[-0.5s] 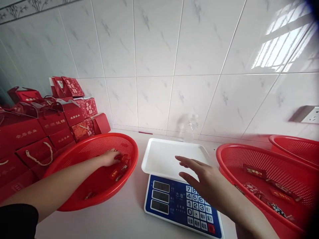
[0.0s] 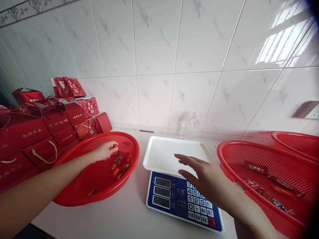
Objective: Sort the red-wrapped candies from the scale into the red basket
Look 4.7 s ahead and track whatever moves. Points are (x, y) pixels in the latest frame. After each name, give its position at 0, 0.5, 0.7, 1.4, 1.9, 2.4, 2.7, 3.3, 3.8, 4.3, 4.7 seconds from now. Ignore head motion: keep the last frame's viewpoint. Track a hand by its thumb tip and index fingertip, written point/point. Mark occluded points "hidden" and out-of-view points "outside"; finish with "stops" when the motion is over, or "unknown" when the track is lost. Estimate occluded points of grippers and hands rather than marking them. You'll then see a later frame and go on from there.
red plastic basket: (97, 168) (97, 168) (97, 168) (97, 168) (100, 167) (115, 110) (150, 112) (171, 111) (106, 107) (95, 152) (100, 150)
red candy packet with white dots: (115, 147) (129, 150) (152, 151) (160, 159) stops
small red candy: hidden (134, 142) (156, 145) (184, 164) stops
left hand: (122, 148)/(118, 150) (138, 144)/(137, 146) (159, 148)/(159, 144) (86, 214)/(106, 207) (85, 188)/(89, 183) (107, 143)/(107, 132) (137, 141)/(135, 136) (142, 137)/(140, 135) (114, 144)/(109, 132) (97, 172)/(102, 165) (143, 170)/(143, 159)
right hand: (182, 169)/(173, 155) (181, 170)/(172, 156) (181, 170)/(172, 156) (187, 168)/(178, 153) (188, 171)/(178, 155) (190, 172)/(180, 154) (189, 174)/(179, 155) (189, 171)/(178, 154) (190, 170)/(180, 153) (201, 161)/(196, 150) (199, 173)/(190, 157)

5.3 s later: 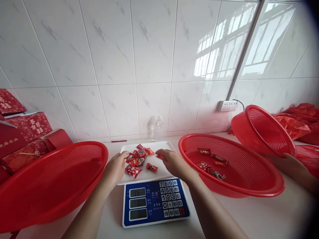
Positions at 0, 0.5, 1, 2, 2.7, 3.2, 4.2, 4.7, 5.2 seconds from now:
red candy packet with white dots: (133, 171) (133, 171) (133, 171) (133, 171) (129, 169) (132, 160) (131, 170) (94, 156) (94, 156)
small red candy: (152, 167) (151, 167) (151, 166) (112, 151) hidden hidden hidden hidden hidden
orange-red candy: (160, 156) (139, 166) (110, 160) (108, 159) (104, 160) hidden hidden hidden hidden
dark red candy: (161, 156) (161, 156) (161, 156) (160, 156) (110, 152) hidden hidden hidden hidden
left hand: (125, 159)/(130, 152) (138, 155)/(145, 153) (115, 153)/(113, 146) (111, 144)/(112, 146) (111, 143)/(113, 145) (125, 148)/(138, 152) (132, 154)/(135, 152) (90, 144)/(91, 144) (90, 143)/(92, 143)
right hand: (163, 156)/(155, 154) (141, 166)/(136, 158) (153, 168)/(149, 165) (161, 158)/(159, 154) (131, 176)/(128, 168) (137, 164)/(131, 155) (140, 160)/(136, 159) (130, 162)/(128, 156) (140, 164)/(137, 156)

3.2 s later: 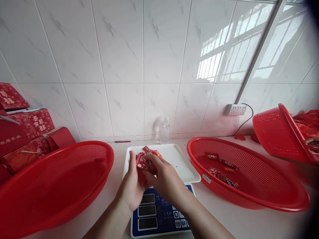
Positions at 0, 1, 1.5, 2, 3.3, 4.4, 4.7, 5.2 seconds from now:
red candy packet with white dots: (143, 163) (143, 175) (104, 159) (103, 159) (118, 163) (127, 163) (128, 164) (142, 173)
orange-red candy with gold lettering: hidden hidden hidden hidden hidden hidden (169, 154) (170, 147)
left hand: (136, 151)/(149, 155) (144, 157)/(147, 155) (100, 145)/(102, 146) (100, 144)/(103, 145) (118, 149)/(121, 147) (126, 150)/(129, 149) (128, 151)/(130, 150) (145, 155)/(144, 153)
right hand: (148, 169)/(143, 159) (152, 164)/(148, 163) (138, 165)/(135, 158) (149, 167)/(145, 159) (164, 167)/(161, 164) (167, 160)/(168, 161) (169, 156)/(168, 155) (171, 151)/(169, 146)

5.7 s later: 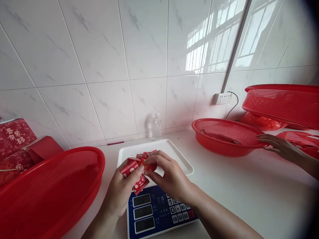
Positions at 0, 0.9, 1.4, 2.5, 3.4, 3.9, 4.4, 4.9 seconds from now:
red candy packet with white dots: (137, 178) (117, 172) (125, 175) (124, 177) (142, 186) (133, 182) (130, 180) (155, 202)
orange-red candy with gold lettering: (149, 165) (124, 157) (133, 161) hidden hidden hidden hidden hidden
small red candy: hidden hidden (157, 163) (179, 139) (153, 165) (162, 149) (157, 159) hidden
left hand: (144, 164)/(145, 164) (120, 153)/(115, 156) (128, 157)/(125, 159) (126, 156)/(127, 155) (151, 172)/(153, 166) (135, 162)/(136, 164) (129, 159)/(131, 161) (158, 175)/(163, 167)
right hand: (147, 170)/(144, 166) (164, 159)/(164, 164) (155, 161)/(154, 163) (180, 134)/(176, 139) (153, 157)/(157, 167) (158, 151)/(159, 152) (160, 158)/(152, 153) (154, 168)/(142, 154)

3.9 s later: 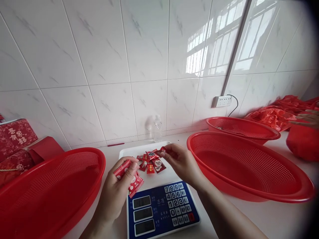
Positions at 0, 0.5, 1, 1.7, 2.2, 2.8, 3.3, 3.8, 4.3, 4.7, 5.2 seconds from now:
red candy packet with white dots: (134, 183) (131, 181) (156, 203) (109, 172) (109, 175) (103, 178) (102, 179) (102, 181) (102, 184) (105, 184) (109, 184)
orange-red candy with gold lettering: hidden hidden hidden (111, 154) (111, 154) (105, 155) (104, 155) (105, 156) (104, 157) (107, 157) (111, 157)
dark red candy with white emblem: (159, 165) (159, 165) (159, 165) (159, 165) (159, 165) (159, 165) (159, 165) (159, 165) (153, 164) (166, 156) (246, 200)
small red candy: (162, 151) (157, 161) hidden hidden hidden hidden hidden hidden hidden hidden hidden
left hand: (136, 163)/(137, 166) (130, 160)/(131, 163) (159, 176)/(163, 169) (110, 156)/(112, 155) (109, 156)/(112, 156) (103, 156)/(106, 157) (102, 157)/(104, 158) (103, 157)/(105, 160) (102, 158)/(106, 159) (104, 158)/(108, 159) (109, 158)/(111, 159)
right hand: (159, 153)/(159, 154) (160, 160)/(153, 155) (155, 169)/(143, 156) (156, 172)/(150, 169) (149, 165)/(148, 152) (145, 173)/(139, 161) (191, 167)/(185, 154) (191, 163)/(188, 158) (156, 164)/(152, 160) (172, 151)/(165, 147) (213, 150)/(205, 142)

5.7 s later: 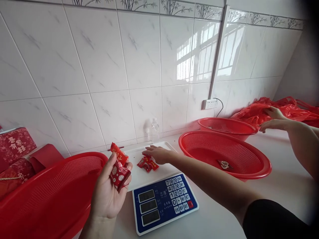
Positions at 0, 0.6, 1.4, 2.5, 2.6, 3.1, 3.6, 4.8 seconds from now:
red candy with black and white label: (166, 148) (185, 142) hidden hidden hidden hidden hidden hidden
right hand: (155, 158)/(143, 153) (186, 143)/(182, 140) (152, 164)/(151, 163) (145, 168)/(144, 166) (149, 167)/(147, 166) (189, 143)/(186, 142) (146, 165)/(140, 158) (141, 169)/(137, 171)

